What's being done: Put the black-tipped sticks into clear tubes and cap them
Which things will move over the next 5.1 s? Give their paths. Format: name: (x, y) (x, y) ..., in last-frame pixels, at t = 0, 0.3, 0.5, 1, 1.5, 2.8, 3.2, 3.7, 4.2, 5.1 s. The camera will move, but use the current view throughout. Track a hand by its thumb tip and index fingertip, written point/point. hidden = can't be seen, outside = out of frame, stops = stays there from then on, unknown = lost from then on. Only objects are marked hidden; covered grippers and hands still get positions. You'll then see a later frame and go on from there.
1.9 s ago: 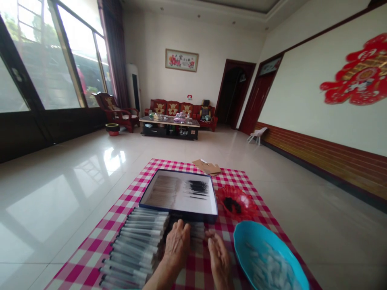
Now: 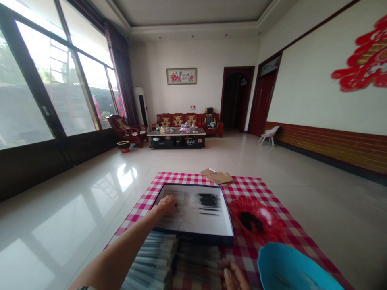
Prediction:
clear pen tube: hidden hidden (191, 201) (204, 246) (199, 241) (222, 258) (213, 252) (213, 254) (212, 250) (214, 253)
black-tipped ink refill stick: (209, 214) (209, 214) (209, 214) (209, 214) hidden (242, 237) (222, 242) hidden hidden hidden
left hand: (178, 208)/(177, 203) (182, 203)/(181, 199) (192, 204)/(196, 201) (205, 244)/(212, 243) (200, 240)/(208, 237) (220, 267)/(226, 254) (213, 260)/(217, 244) (213, 258)/(215, 243) (213, 259)/(216, 244) (214, 261)/(218, 245)

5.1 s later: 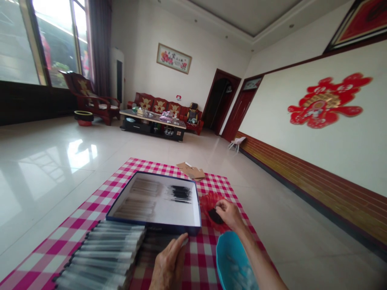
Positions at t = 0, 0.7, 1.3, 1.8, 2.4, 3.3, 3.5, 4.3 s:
clear pen tube: (183, 242) (181, 247) (183, 248) (179, 248) (170, 250) stops
small black end plug: (216, 208) (190, 240) (190, 241) (189, 242) (189, 244) (190, 247) hidden hidden
left hand: (182, 249)/(188, 235) (183, 249)/(187, 239) (183, 251)/(189, 242) (182, 249)/(188, 241) (183, 249)/(190, 241) (182, 251)/(190, 245) (185, 252)/(191, 249) (184, 252)/(189, 251)
right hand: (217, 207)/(215, 207) (195, 239)/(193, 232) (192, 242)/(191, 235) (191, 244)/(189, 238) (192, 242)/(189, 247) (195, 246)/(190, 245) (194, 244)/(190, 250) (193, 245)/(190, 255)

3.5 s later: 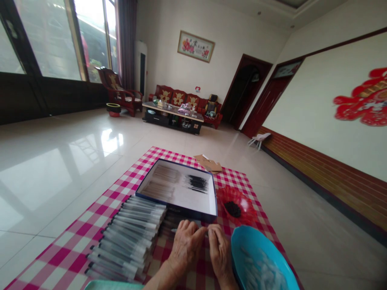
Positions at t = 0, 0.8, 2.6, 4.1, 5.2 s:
clear pen tube: (189, 231) (189, 230) (204, 228) (208, 236) (189, 223)
translucent pen cap: hidden hidden hidden (217, 226) (200, 224)
left hand: (201, 235)/(208, 233) (201, 234)/(205, 234) (205, 232)/(208, 226) (211, 236)/(210, 251) (187, 223)/(191, 225)
right hand: (211, 229)/(206, 234) (210, 230)/(206, 238) (247, 243)/(244, 239) (221, 225)/(218, 219) (220, 240)/(216, 232)

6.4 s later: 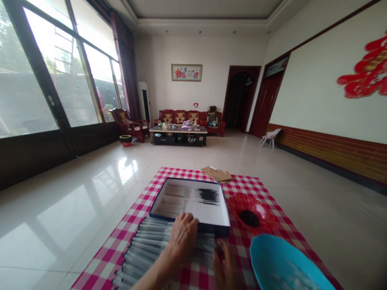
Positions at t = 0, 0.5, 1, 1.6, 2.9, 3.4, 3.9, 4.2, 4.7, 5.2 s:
clear pen tube: hidden hidden hidden (199, 219) (196, 217) (216, 232) (223, 235) (223, 239) (219, 234) (219, 234)
black-tipped ink refill stick: hidden hidden hidden hidden (204, 195) (241, 218) (239, 227) (232, 235) hidden hidden
left hand: (194, 225)/(197, 225) (180, 195)/(179, 191) (187, 191)/(186, 188) (200, 218)/(202, 215) (199, 219)/(200, 211) (217, 236)/(222, 227) (222, 243)/(228, 234) (223, 243)/(229, 235) (219, 240)/(225, 231) (219, 240)/(225, 230)

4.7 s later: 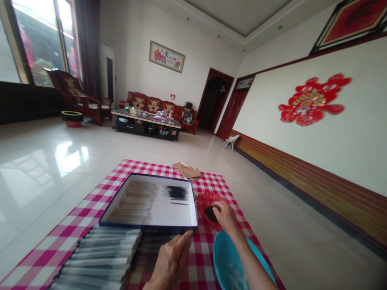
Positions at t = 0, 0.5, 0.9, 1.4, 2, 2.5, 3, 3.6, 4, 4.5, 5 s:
clear pen tube: (187, 237) (187, 237) (186, 236) (184, 240) (186, 242) (187, 241) (184, 242) (173, 241) (171, 253) (158, 273) (155, 277)
small black end plug: hidden hidden (204, 217) (198, 233) (196, 235) (195, 234) (192, 237) (193, 232) (194, 245) (185, 264) (180, 268)
left hand: (187, 243)/(193, 232) (187, 243)/(193, 232) (187, 242)/(194, 231) (187, 242)/(191, 237) (189, 246)/(194, 237) (189, 246)/(195, 236) (188, 242)/(191, 243) (189, 239)/(192, 235) (190, 250)/(192, 250) (179, 267)/(181, 269) (177, 272)/(177, 276)
right hand: (215, 208)/(210, 206) (211, 205)/(209, 207) (206, 215)/(205, 216) (202, 233)/(201, 231) (200, 236)/(198, 234) (197, 234)/(194, 231) (195, 236)/(193, 233) (195, 235)/(193, 233) (197, 249)/(194, 242) (187, 267)/(183, 260) (185, 272)/(181, 265)

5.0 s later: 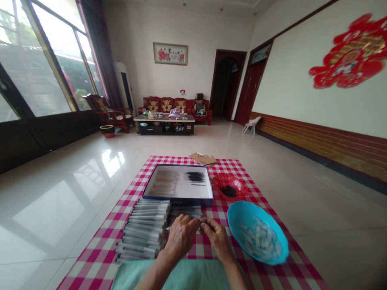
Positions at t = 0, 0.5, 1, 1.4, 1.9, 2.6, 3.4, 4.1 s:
clear pen tube: (183, 226) hidden hidden hidden hidden hidden (186, 209) (200, 226)
left hand: (197, 223)/(199, 227) (199, 227)/(200, 232) (198, 227)/(199, 233) (199, 227)/(199, 233) (198, 228)/(198, 233) (199, 229)/(199, 234) (192, 213)/(191, 206) (201, 229)/(204, 235)
right hand: (203, 223)/(201, 221) (204, 221)/(205, 233) (205, 223)/(203, 232) (207, 223)/(202, 230) (205, 225)/(202, 232) (203, 224)/(204, 236) (201, 229)/(199, 243) (257, 227)/(252, 227)

